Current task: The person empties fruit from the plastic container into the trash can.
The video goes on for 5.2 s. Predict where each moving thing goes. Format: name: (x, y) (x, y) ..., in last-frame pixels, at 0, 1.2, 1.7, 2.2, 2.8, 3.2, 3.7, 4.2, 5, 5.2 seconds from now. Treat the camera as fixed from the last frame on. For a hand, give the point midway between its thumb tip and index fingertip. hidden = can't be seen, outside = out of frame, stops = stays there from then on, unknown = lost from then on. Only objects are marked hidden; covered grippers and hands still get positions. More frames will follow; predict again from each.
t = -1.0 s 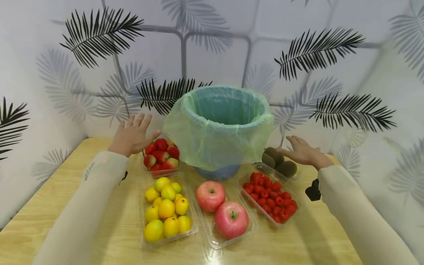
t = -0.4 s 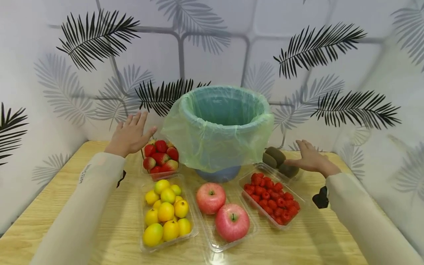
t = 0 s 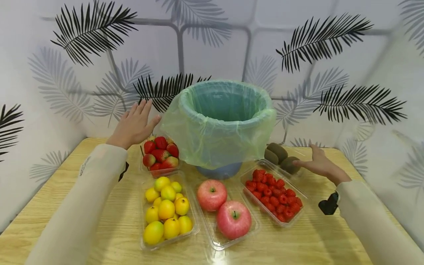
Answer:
clear plastic kiwi container: (283, 163) (283, 163) (283, 163) (285, 163) (286, 163) (285, 162) (287, 160) (292, 156) (298, 142) (302, 133)
brown kiwis: (282, 158) (282, 158) (282, 158) (283, 159) (284, 158) (284, 158) (286, 155) (291, 151) (297, 137) (301, 129)
left hand: (162, 109) (200, 94) stops
right hand: (296, 150) (295, 164) (291, 167) (298, 165) (301, 164) (299, 164) (298, 162) (307, 157) (315, 143) (318, 135)

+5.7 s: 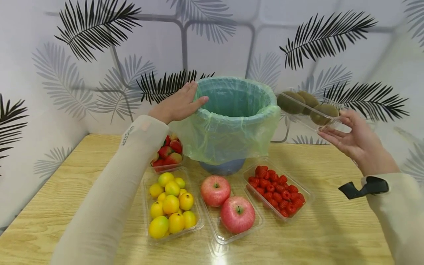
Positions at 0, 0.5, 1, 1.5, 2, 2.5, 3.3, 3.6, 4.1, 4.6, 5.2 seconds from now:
clear plastic kiwi container: (307, 109) (298, 90) (264, 89) (248, 95) (243, 99) (241, 98) (235, 96) (231, 96) (234, 96) (241, 94) (256, 92)
brown kiwis: (307, 107) (298, 88) (264, 86) (250, 91) (243, 97) (236, 103) (225, 108) (230, 112) hidden hidden hidden
right hand: (329, 114) (322, 94) (290, 87) (275, 83) (260, 84) (249, 85) (244, 87) (242, 91) (247, 85) (260, 80) (279, 81)

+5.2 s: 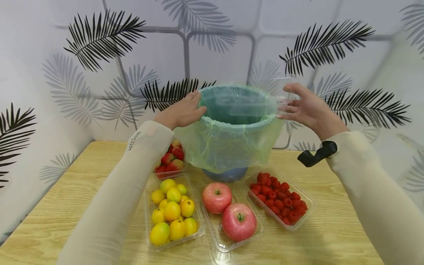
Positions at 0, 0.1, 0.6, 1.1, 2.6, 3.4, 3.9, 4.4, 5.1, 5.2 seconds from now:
clear plastic kiwi container: (256, 99) (262, 98) (293, 102) (311, 120) (289, 165) stops
right hand: (279, 88) (284, 89) (311, 99) (325, 119) (296, 161) (298, 166) (300, 171) (291, 180) (287, 188) (287, 192)

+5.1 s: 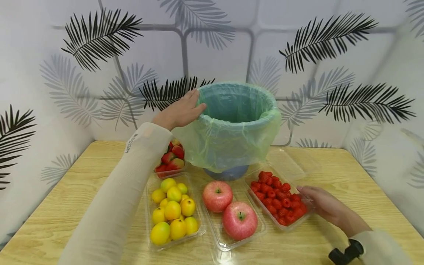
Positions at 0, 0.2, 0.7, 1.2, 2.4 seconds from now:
clear plastic raspberry container: (280, 199) (277, 200) (275, 203) (271, 204) (275, 205)
red raspberries: (279, 198) (276, 200) (274, 202) (269, 204) (272, 205)
clear container of two red apples: (230, 212) (230, 212) (227, 214) (222, 214) (216, 215)
clear container of yellow lemons: (174, 211) (174, 211) (170, 212) (165, 211) (160, 211)

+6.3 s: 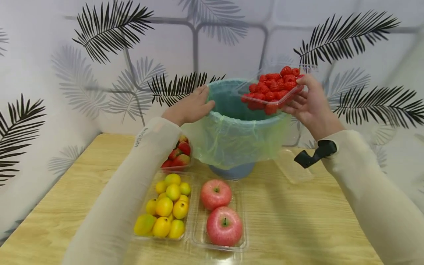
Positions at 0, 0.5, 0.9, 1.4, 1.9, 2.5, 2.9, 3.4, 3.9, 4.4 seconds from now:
clear plastic raspberry container: (273, 90) (255, 93) (252, 93) (246, 94) (243, 93) (239, 96) (239, 96) (243, 93) (259, 87) (273, 89)
red raspberries: (273, 89) (259, 93) (255, 94) (249, 103) (252, 104) (243, 112) hidden hidden hidden hidden
right hand: (288, 86) (271, 86) (266, 90) (263, 88) (259, 90) (255, 95) (256, 96) (260, 87) (272, 83) (287, 83)

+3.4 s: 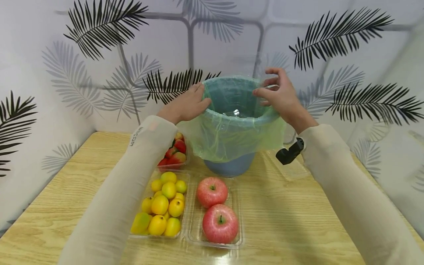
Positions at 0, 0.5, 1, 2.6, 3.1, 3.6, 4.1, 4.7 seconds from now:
clear plastic raspberry container: (239, 90) (255, 84) (268, 86) hidden (317, 187) (302, 215) (287, 209) (290, 196)
right hand: (256, 85) (267, 80) (282, 80) unknown

